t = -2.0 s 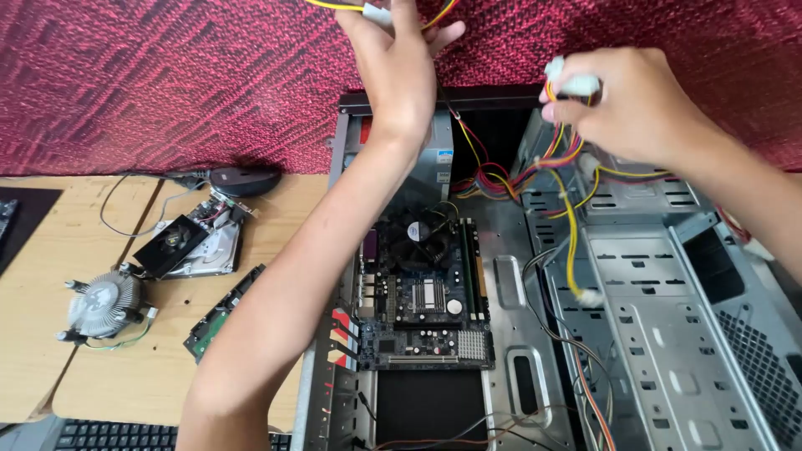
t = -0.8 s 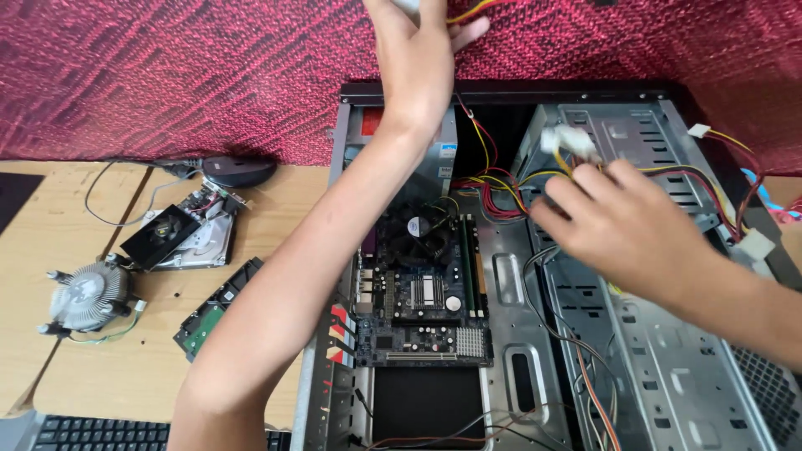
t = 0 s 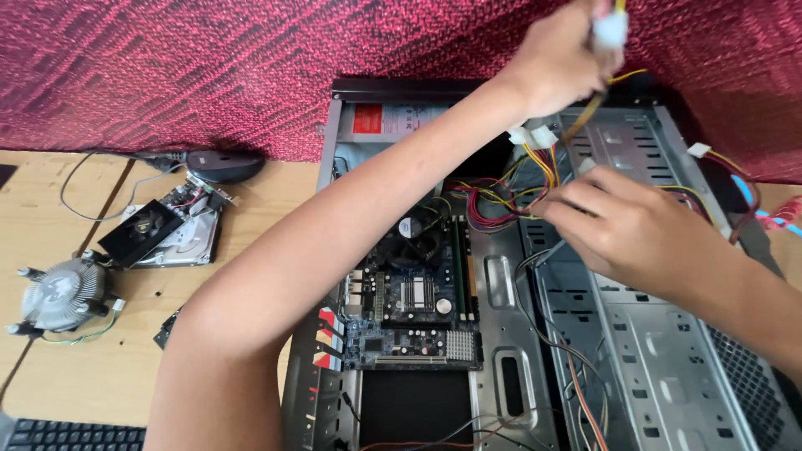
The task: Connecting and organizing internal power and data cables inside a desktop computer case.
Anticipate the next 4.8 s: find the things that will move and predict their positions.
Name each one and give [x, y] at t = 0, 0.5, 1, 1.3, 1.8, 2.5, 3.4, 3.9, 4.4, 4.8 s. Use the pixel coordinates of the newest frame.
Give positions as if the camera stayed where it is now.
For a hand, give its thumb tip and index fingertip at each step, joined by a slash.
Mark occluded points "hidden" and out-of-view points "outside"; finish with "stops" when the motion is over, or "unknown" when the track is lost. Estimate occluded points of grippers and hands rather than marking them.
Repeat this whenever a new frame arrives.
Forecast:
24-pin motherboard power cable: [541, 135] [544, 158] [555, 151] [547, 184] [540, 227] [468, 323] [480, 327] stops
yellow and black 4-pin CPU power cable: hidden hidden hidden hidden hidden hidden [716, 250] [721, 148] [634, 48] [682, 238]
power cable with multiple white Molex connectors: [742, 207] hidden hidden hidden [737, 344] [742, 360] [723, 368] [723, 368] [695, 419] [494, 134]
power cable with white Molex and black SATA plugs: [608, 35] [629, 153] [631, 154] [547, 179] [526, 190] [561, 187] [650, 207] stops
Molex-to-SATA power adapter cable: [614, 23] [679, 93] [740, 101] [758, 103] [742, 207] [773, 218] [669, 212] stops
left hand: [608, 66]/[615, 38] [517, 193]/[508, 199] [582, 241]/[551, 218] [536, 233]/[527, 239] [493, 271]/[466, 284] [449, 325]/[440, 315] [577, 212]/[617, 208] [541, 148]/[584, 162] [518, 115]/[531, 118] [566, 195]/[580, 191]
right hand: [558, 216]/[544, 209] [574, 193]/[552, 181] [572, 182]/[562, 172] [568, 184]/[559, 170] [562, 193]/[541, 200] [578, 195]/[563, 175] [695, 230]/[670, 199] [690, 250]/[724, 197] [642, 294]/[620, 297] [565, 89]/[573, 140]

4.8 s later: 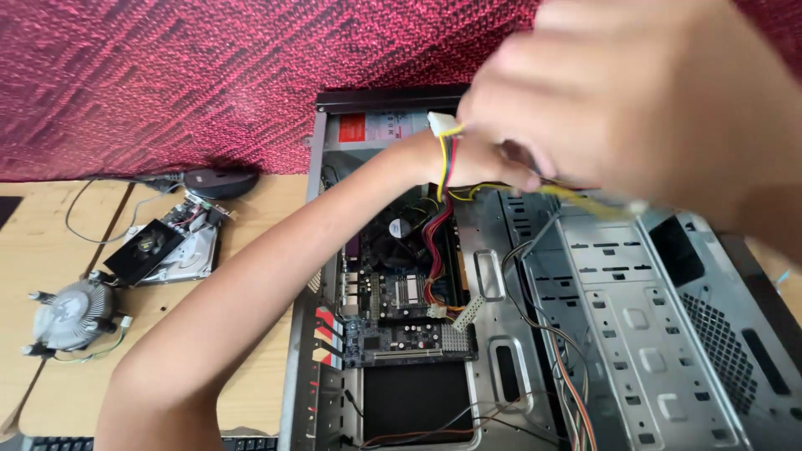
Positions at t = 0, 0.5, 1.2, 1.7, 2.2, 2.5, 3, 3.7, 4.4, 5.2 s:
yellow and black 4-pin CPU power cable: [630, 208] [618, 291] [537, 42] [624, 269] [622, 264] [462, 190] [465, 209] [410, 347] [405, 340] [405, 340]
power cable with multiple white Molex connectors: [442, 124] [531, 160] [603, 190] [429, 122] [414, 27] [409, 9] [436, 25] [523, 5] [558, 56] [456, 17]
left hand: [534, 181]/[548, 177] [518, 208]/[558, 186] [452, 101]/[454, 105] [528, 161]/[534, 161] [408, 90]/[423, 113] [397, 60]/[410, 91] [434, 19]/[444, 54] [514, 34]/[509, 70] [526, 79]/[537, 107] [449, 52]/[468, 74]

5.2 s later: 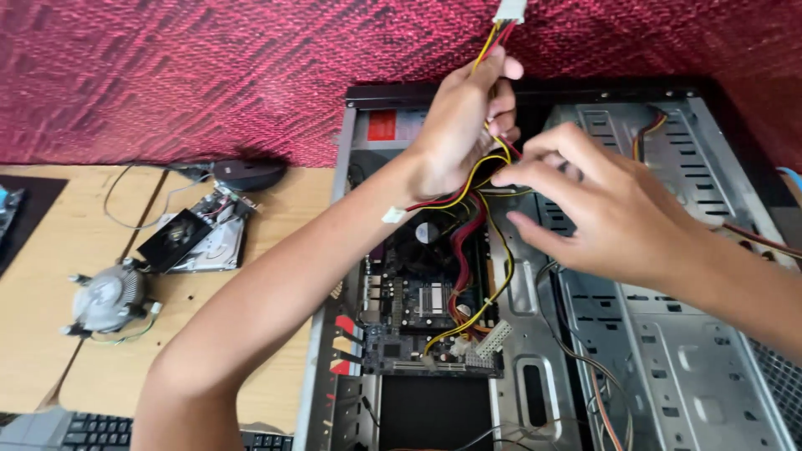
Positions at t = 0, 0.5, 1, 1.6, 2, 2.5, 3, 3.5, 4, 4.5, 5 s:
power cable with multiple white Molex connectors: [510, 11] outside [577, 51] outside [612, 43] [582, 126] [613, 109] [620, 111] [603, 35] [451, 342] [451, 342]
power cable with white Molex and black SATA plugs: [677, 214] [677, 214] [677, 214] [677, 214] [677, 214] [701, 196] [679, 155] [665, 197] [680, 203] [668, 198] [580, 121]
Molex-to-SATA power adapter cable: [752, 236] [752, 236] [752, 236] [752, 236] [752, 236] outside outside [738, 201] [746, 210] [758, 206] [646, 112]
left hand: [497, 50]/[517, 75] [504, 38]/[526, 72] [543, 78]/[554, 115] [535, 56]/[532, 74] [550, 107]/[549, 105] [535, 193]/[542, 155] [557, 147]/[578, 94] [558, 142]/[594, 98] [516, 94]/[567, 20] [594, 205]/[615, 173] [574, 120]/[588, 126]
right hand: [512, 215]/[508, 180] [516, 204]/[540, 142] [535, 179]/[566, 135] [595, 146]/[613, 82] [781, 244]/[771, 217] outside outside [788, 192]/[762, 190] [758, 222]/[733, 188] [699, 209]/[681, 207] [634, 114]/[645, 156]

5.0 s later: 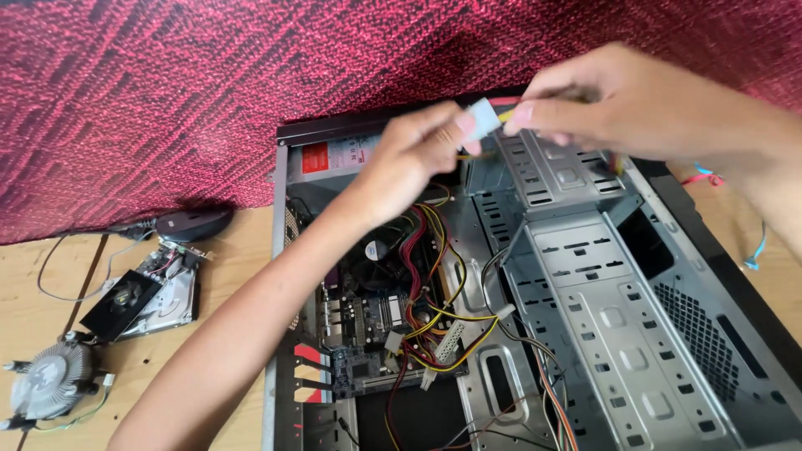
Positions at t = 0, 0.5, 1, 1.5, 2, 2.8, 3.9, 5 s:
power cable with white Molex and black SATA plugs: [470, 128] [451, 114] [486, 137] [418, 105] [456, 136] [448, 118] [465, 135] [470, 144]
Molex-to-SATA power adapter cable: [484, 116] [456, 99] [497, 137] [619, 42] [576, 129] [606, 73] [463, 138] [467, 144]
left hand: [468, 127]/[485, 131] [432, 123]/[461, 144] [487, 144]/[477, 157] [415, 126]/[444, 131] [460, 146]/[477, 133] [443, 124]/[463, 116] [458, 142]/[467, 124] [464, 152]/[469, 139]
right hand: [513, 116]/[531, 148] [545, 102]/[522, 50] [502, 147]/[520, 162] [620, 58]/[607, 71] [584, 141]/[555, 138] [598, 104]/[577, 92] [499, 137]/[496, 116] [496, 146]/[487, 126]

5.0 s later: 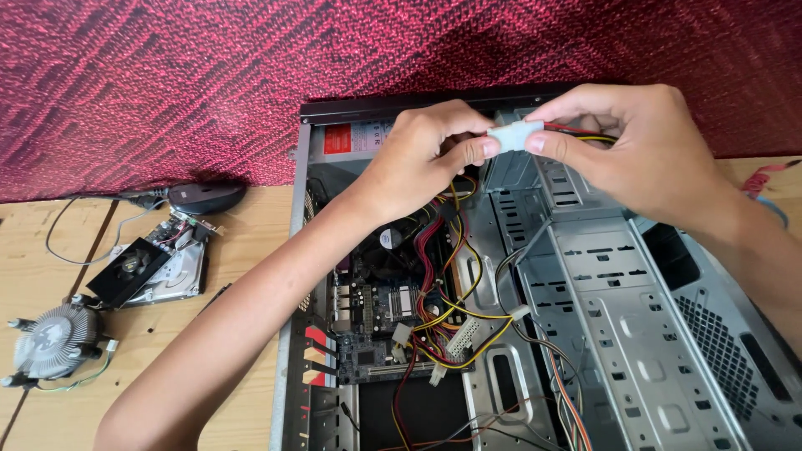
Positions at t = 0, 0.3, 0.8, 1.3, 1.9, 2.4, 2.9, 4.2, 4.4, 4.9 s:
power cable with white Molex and black SATA plugs: [501, 139] [499, 147] [505, 149] [503, 151] [464, 76] [508, 136] [529, 135] [472, 100] [472, 99] [432, 169]
Molex-to-SATA power adapter cable: [526, 134] [523, 144] [530, 146] [528, 149] [478, 55] [532, 128] [551, 129] [493, 93] [491, 91] [441, 154]
left hand: [497, 146]/[503, 133] [491, 149]/[490, 155] [484, 150]/[495, 166] [488, 151]/[499, 169] [454, 85]/[469, 88] [504, 139]/[506, 155] [524, 140]/[509, 161] [469, 101]/[475, 138] [463, 94]/[474, 131] [451, 73]/[430, 99]
right hand: [532, 142]/[524, 122] [525, 151]/[521, 138] [528, 154]/[533, 146] [527, 155]/[536, 150] [593, 84]/[585, 62] [547, 136]/[545, 111] [560, 142]/[547, 127] [566, 168]/[565, 137] [588, 140]/[589, 116] [585, 123]/[601, 82]

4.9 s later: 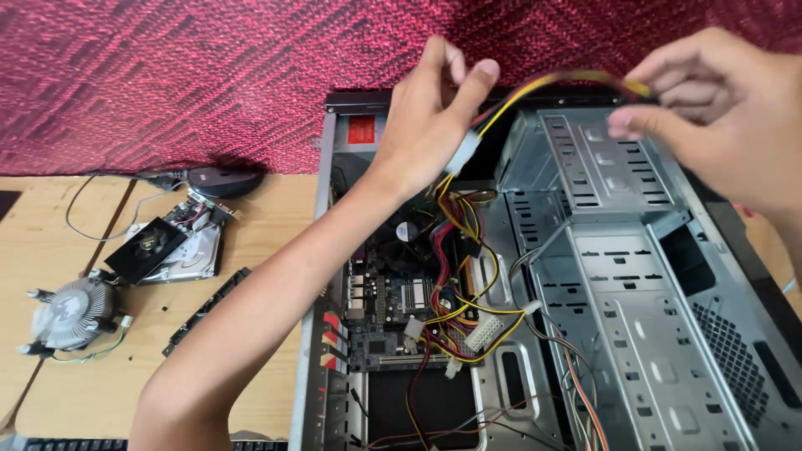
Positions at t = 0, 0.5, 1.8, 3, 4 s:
left hand: [487, 66]/[462, 91] [581, 122]/[575, 112] [553, 146]/[558, 135] [481, 173]/[483, 180] [485, 174]/[490, 182]
right hand: [612, 123]/[632, 83] [587, 133]/[599, 101] [560, 132]/[558, 129] [573, 131]/[563, 122] [574, 132]/[563, 126]

